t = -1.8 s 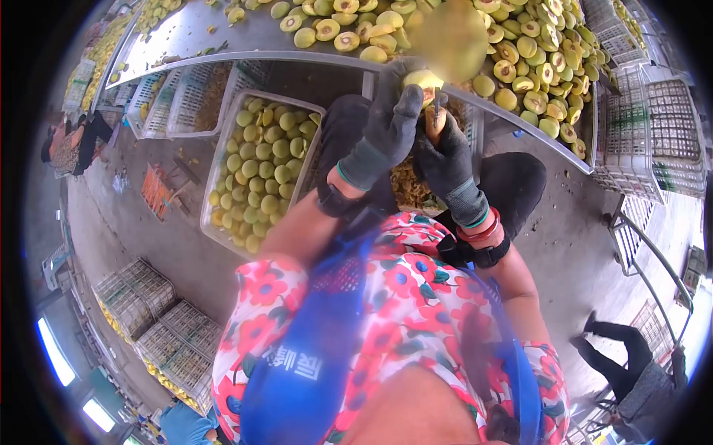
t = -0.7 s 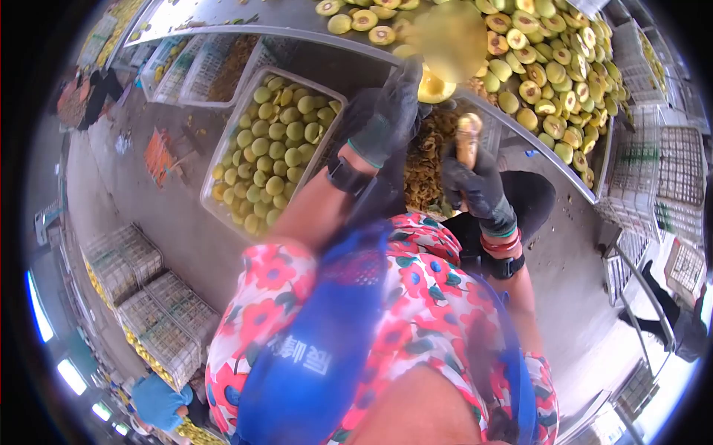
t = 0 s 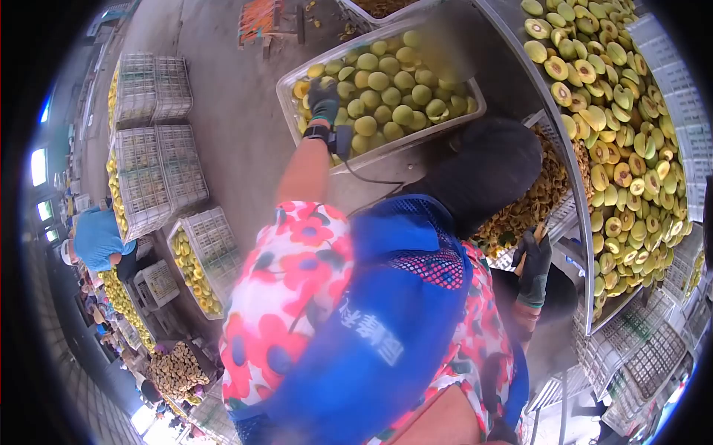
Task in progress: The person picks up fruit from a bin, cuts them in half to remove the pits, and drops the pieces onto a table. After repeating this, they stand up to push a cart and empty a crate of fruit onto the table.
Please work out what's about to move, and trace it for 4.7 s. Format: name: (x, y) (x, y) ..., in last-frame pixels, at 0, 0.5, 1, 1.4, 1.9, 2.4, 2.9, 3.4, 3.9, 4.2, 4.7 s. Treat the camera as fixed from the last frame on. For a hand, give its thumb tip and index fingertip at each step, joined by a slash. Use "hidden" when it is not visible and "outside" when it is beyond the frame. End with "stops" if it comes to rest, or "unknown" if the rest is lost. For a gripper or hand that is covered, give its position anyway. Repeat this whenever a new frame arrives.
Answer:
wooden-handled pitting knife: (538, 235) (528, 224) (547, 225) (565, 226) (589, 227) (593, 236) (591, 238) (590, 240) (580, 247) (587, 251) (533, 256)
yellow-green peach half: hidden hidden hidden hidden (630, 172) (617, 223) (610, 218) (616, 222) (607, 241) (614, 195) hidden
left hand: (333, 79)/(321, 75) (317, 94)/(300, 87) (558, 61)/(564, 49) (564, 86)/(570, 69) (633, 173)/(635, 158) (619, 226)/(620, 209) (609, 221)/(614, 204) (611, 227)/(620, 208) (608, 239)/(615, 224) (618, 181)/(613, 174) (382, 67)/(375, 62)
right hand: (529, 232)/(528, 230) (517, 224)/(520, 221) (527, 233)/(526, 224) (547, 235)/(539, 231) (576, 229)/(580, 217) (585, 232)/(587, 224) (581, 239)/(582, 230) (583, 231)/(585, 217) (564, 257)/(564, 239) (577, 252)/(576, 241) (537, 234)/(536, 235)

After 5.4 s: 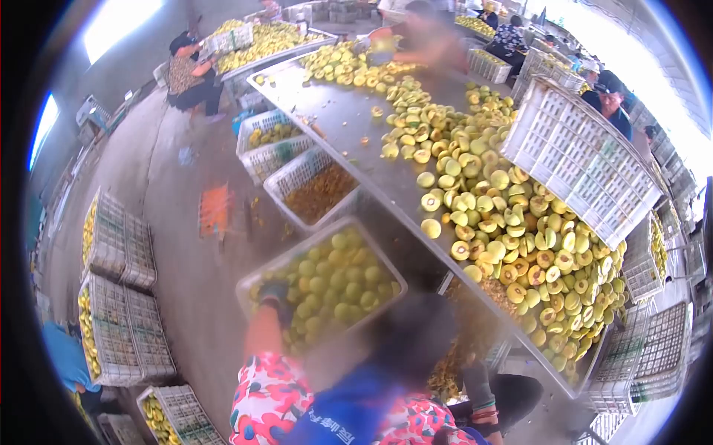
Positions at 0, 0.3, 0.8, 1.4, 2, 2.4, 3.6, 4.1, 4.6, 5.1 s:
wooden-handled pitting knife: hidden hidden hidden hidden (528, 362) (507, 356) (491, 348) (497, 355) (500, 373) (504, 380)
yellow-green peach half: hidden hidden (475, 274) (517, 330) (506, 351) (503, 330) (514, 338) (516, 341) (515, 357) (516, 330)
left hand: (293, 275)/(277, 270) (425, 247)/(419, 228) (478, 268)/(473, 245) (525, 329)/(528, 311) (510, 364)/(517, 349) (499, 337)/(510, 320) (511, 330)/(519, 328) (512, 333)/(516, 331) (519, 340)/(521, 350) (519, 316)/(527, 323)
right hand: (462, 367)/(464, 363) (464, 365)/(466, 361) (475, 366)/(475, 365) (514, 364)/(513, 354) (515, 363)/(518, 354) (494, 362)/(501, 353) (478, 357)/(481, 346) (491, 355)/(484, 345) (494, 382)/(488, 373) (510, 390)/(496, 374)

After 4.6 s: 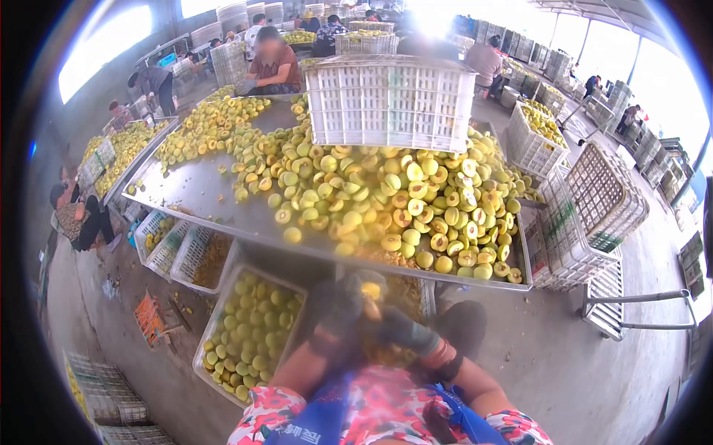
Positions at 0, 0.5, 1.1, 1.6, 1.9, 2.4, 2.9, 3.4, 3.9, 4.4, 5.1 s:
wooden-handled pitting knife: (372, 310) (381, 314) (404, 312) (404, 319) (400, 323) (404, 320) (398, 304) (385, 271) (374, 289) (370, 294) (372, 303)
yellow-green peach half: (371, 290) (351, 268) hidden hidden hidden hidden hidden hidden hidden hidden hidden
yellow-green peach half: (292, 235) (292, 235) (292, 235) (292, 235) (292, 235) (295, 233) (311, 232) (359, 269) (360, 266) (361, 271) (322, 266)
left hand: (356, 275)/(378, 282) (341, 256)/(361, 258) (236, 319)/(229, 319) (209, 360)/(196, 364) (214, 357)/(198, 362) (289, 233)/(280, 231) (313, 243)/(305, 215) (355, 275)/(355, 261) (358, 273)/(355, 258) (358, 272)/(356, 260) (326, 262)/(329, 254)
right hand: (371, 320)/(363, 315) (386, 320)/(372, 313) (383, 319)/(385, 319) (378, 326)/(379, 324) (375, 330)/(376, 327) (386, 325)/(389, 324) (380, 309)/(381, 309) (359, 277)/(363, 269) (356, 295)/(356, 289) (353, 302)/(350, 297) (366, 312)/(365, 314)

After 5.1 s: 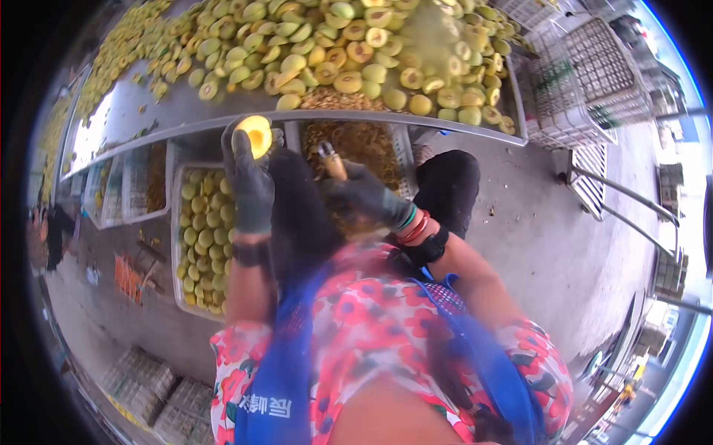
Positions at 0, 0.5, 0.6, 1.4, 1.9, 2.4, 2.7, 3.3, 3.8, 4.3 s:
wooden-handled pitting knife: (334, 166) (367, 163) (367, 165) (383, 134) (500, 102) (499, 107) (502, 95) (505, 102) stops
left hand: (252, 132)/(256, 118) (193, 251)/(186, 257) (198, 266)/(192, 274) (193, 291)/(189, 292) (201, 215)/(191, 210) (318, 16)/(318, 1) outside unknown
right hand: (326, 187)/(325, 189) (343, 178)/(342, 175) (342, 180)/(342, 179) (368, 145)/(369, 132) (494, 109)/(502, 97) (501, 95)/(504, 89) (513, 79)/(517, 75) (544, 156)/(542, 156) (615, 202)/(612, 202) (668, 240)/(664, 239)

